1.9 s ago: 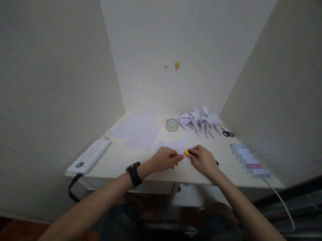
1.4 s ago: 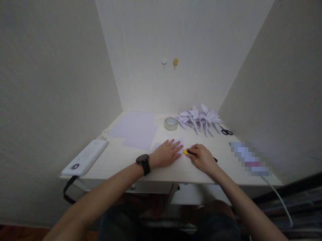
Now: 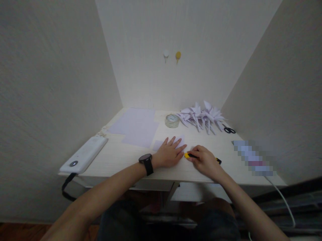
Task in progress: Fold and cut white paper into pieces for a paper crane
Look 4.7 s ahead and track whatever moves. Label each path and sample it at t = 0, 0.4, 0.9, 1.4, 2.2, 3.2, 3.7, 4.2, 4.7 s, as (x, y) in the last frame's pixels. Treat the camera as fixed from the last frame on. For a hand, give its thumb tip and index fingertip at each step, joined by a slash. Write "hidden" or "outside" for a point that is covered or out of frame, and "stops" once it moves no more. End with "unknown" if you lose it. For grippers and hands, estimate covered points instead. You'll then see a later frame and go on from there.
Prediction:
yellow and black utility knife: (194, 157) (194, 157) (193, 156) (193, 158) (193, 156) (197, 154) (209, 149) (222, 151) (228, 157)
white paper sheet: (171, 145) (171, 146) (172, 145) (172, 146) (172, 146) (175, 147) (156, 134) (160, 140) (155, 135)
left hand: (184, 153)/(186, 146) (184, 154)/(186, 146) (176, 150)/(181, 143) (174, 151)/(179, 144) (174, 151)/(179, 144) (180, 141)/(177, 142) (156, 128)/(157, 127) (160, 134)/(161, 136) (155, 129)/(155, 130)
right hand: (190, 157)/(186, 156) (190, 158)/(186, 155) (190, 157)/(186, 154) (190, 159)/(185, 156) (193, 158)/(187, 155) (197, 156)/(191, 153) (205, 149)/(202, 146) (217, 148)/(218, 149) (178, 157)/(178, 146)

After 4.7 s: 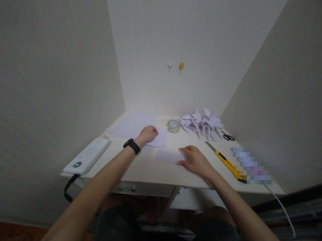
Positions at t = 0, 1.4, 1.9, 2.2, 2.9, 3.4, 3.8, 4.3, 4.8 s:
white paper strip: (170, 157) (179, 137) (173, 133) (172, 131) (174, 131) (175, 128) (175, 130) stops
left hand: (157, 133)/(157, 134) (158, 133)/(157, 134) (168, 130)/(166, 127) (164, 129)/(163, 124) (168, 131)/(168, 132) (167, 129)/(166, 131) (170, 134)/(171, 134) (171, 135)/(171, 134) (172, 136)/(172, 135)
right hand: (179, 162)/(179, 151) (184, 137)/(184, 132) (178, 132)/(179, 125) (178, 136)/(178, 131) (182, 131)/(183, 132) (183, 131)/(185, 131) (182, 132)/(183, 133) (179, 134)/(177, 132) (177, 136)/(176, 135)

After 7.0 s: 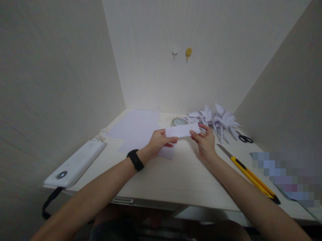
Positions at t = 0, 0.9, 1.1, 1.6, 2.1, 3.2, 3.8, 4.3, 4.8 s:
white paper strip: (182, 131) (181, 130) (182, 130) (184, 159) (181, 145) (178, 144) stops
right hand: (191, 131)/(199, 126) (194, 129)/(197, 130) (189, 130)/(192, 132) (177, 149)/(178, 151) (185, 141)/(185, 142) (186, 141)/(183, 138) (184, 142)/(183, 139) (185, 142)/(183, 138) (186, 142)/(185, 138)

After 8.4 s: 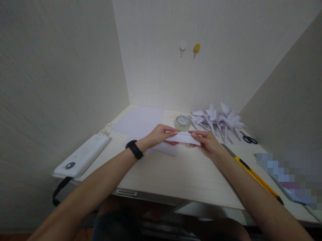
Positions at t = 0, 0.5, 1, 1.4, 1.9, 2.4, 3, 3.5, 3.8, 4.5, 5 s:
left hand: (179, 134)/(181, 132) (179, 136)/(180, 132) (179, 136)/(179, 135) (178, 137)/(179, 135) (179, 136)/(178, 137) (182, 140)/(180, 139) (181, 138)/(182, 139) (182, 139)/(182, 139) (183, 140)/(182, 141) (181, 140)/(181, 136) (182, 139)/(182, 137)
right hand: (192, 135)/(188, 133) (191, 137)/(189, 135) (191, 139)/(190, 135) (188, 141)/(187, 137) (189, 139)/(186, 138) (188, 140)/(185, 138) (190, 139)/(184, 139) (191, 139)/(185, 139) (190, 139)/(186, 140) (189, 140)/(186, 136) (188, 142)/(186, 137)

